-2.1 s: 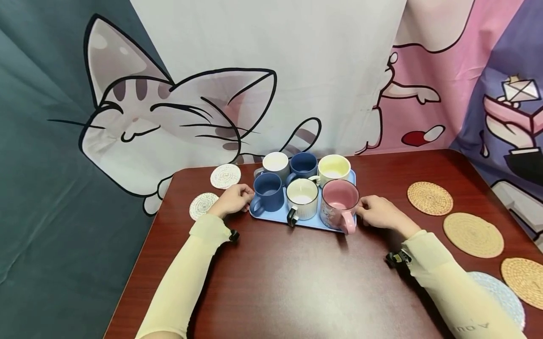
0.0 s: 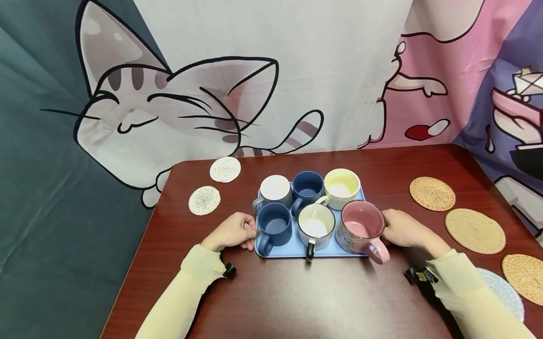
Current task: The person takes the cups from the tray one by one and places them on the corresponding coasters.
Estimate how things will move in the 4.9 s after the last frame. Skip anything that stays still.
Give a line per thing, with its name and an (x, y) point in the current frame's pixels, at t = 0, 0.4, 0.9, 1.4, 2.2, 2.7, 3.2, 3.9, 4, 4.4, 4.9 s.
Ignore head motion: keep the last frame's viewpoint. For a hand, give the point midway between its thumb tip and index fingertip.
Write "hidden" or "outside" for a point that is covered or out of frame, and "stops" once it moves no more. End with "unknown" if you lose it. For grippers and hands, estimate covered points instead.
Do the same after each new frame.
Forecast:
orange woven rattan coaster: (433, 193) (433, 193) (433, 193) (433, 193) (433, 193) (432, 193) (426, 191) (392, 182) (388, 180) (371, 175) (351, 171)

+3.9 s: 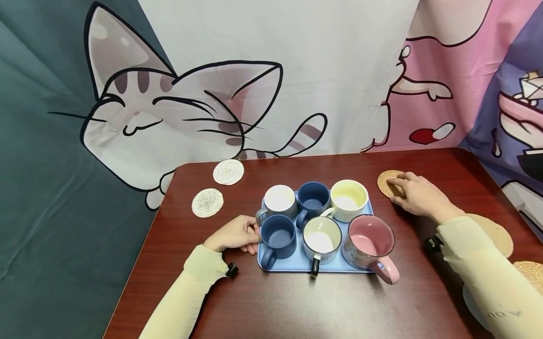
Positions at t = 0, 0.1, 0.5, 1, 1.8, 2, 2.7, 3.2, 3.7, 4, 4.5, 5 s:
orange woven rattan coaster: (396, 186) (392, 183) (374, 179) (354, 174) (347, 174) stops
right hand: (392, 190) (387, 189) (371, 185) (358, 183) (355, 184) (356, 184) (390, 188) (429, 206) (457, 226) (467, 232) (470, 236) (470, 237)

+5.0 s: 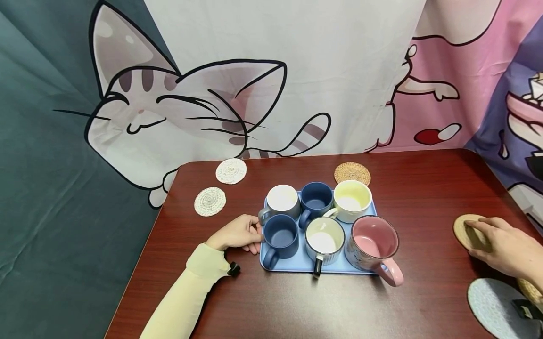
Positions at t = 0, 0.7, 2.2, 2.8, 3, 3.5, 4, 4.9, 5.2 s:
tan rope coaster: (484, 238) (458, 222) (404, 187) (390, 178) (385, 177) (379, 176) stops
right hand: (476, 239) (448, 226) (396, 189) (383, 181) (379, 181) (373, 182) stops

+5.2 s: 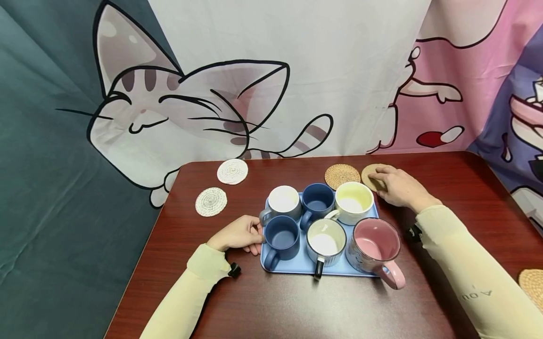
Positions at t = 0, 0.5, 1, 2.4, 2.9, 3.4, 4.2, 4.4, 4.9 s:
pale blue woven coaster: (490, 314) (490, 314) (490, 314) (490, 314) (493, 309) (494, 305) (462, 261) (454, 251) (439, 230)
right hand: (376, 184) (385, 186) (406, 199) (477, 289) unknown

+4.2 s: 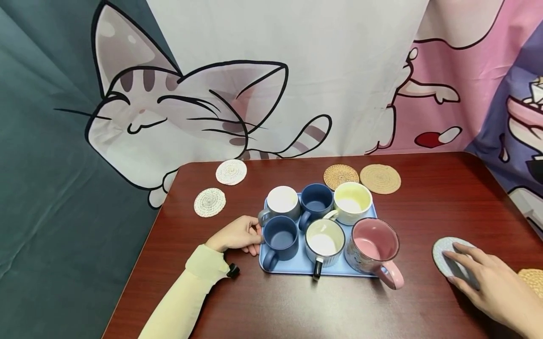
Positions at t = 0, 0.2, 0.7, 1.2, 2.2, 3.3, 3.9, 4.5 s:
pale blue woven coaster: (460, 261) (452, 251) (437, 230) (430, 212) (423, 187) (422, 179) stops
right hand: (447, 270) (441, 260) (430, 239) (420, 219) (416, 190) (414, 181) (414, 181) (422, 186)

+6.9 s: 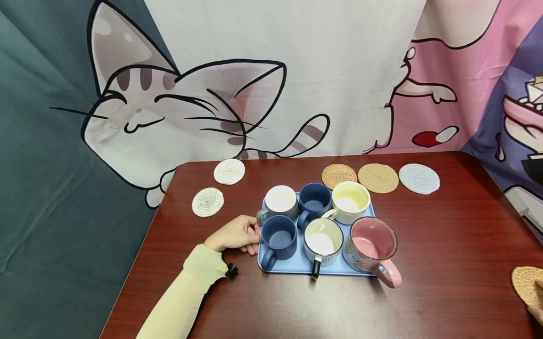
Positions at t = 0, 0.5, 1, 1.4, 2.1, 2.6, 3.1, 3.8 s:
golden woven rattan coaster: hidden hidden (501, 269) (479, 253) (447, 229) (437, 220) (433, 214) (433, 213)

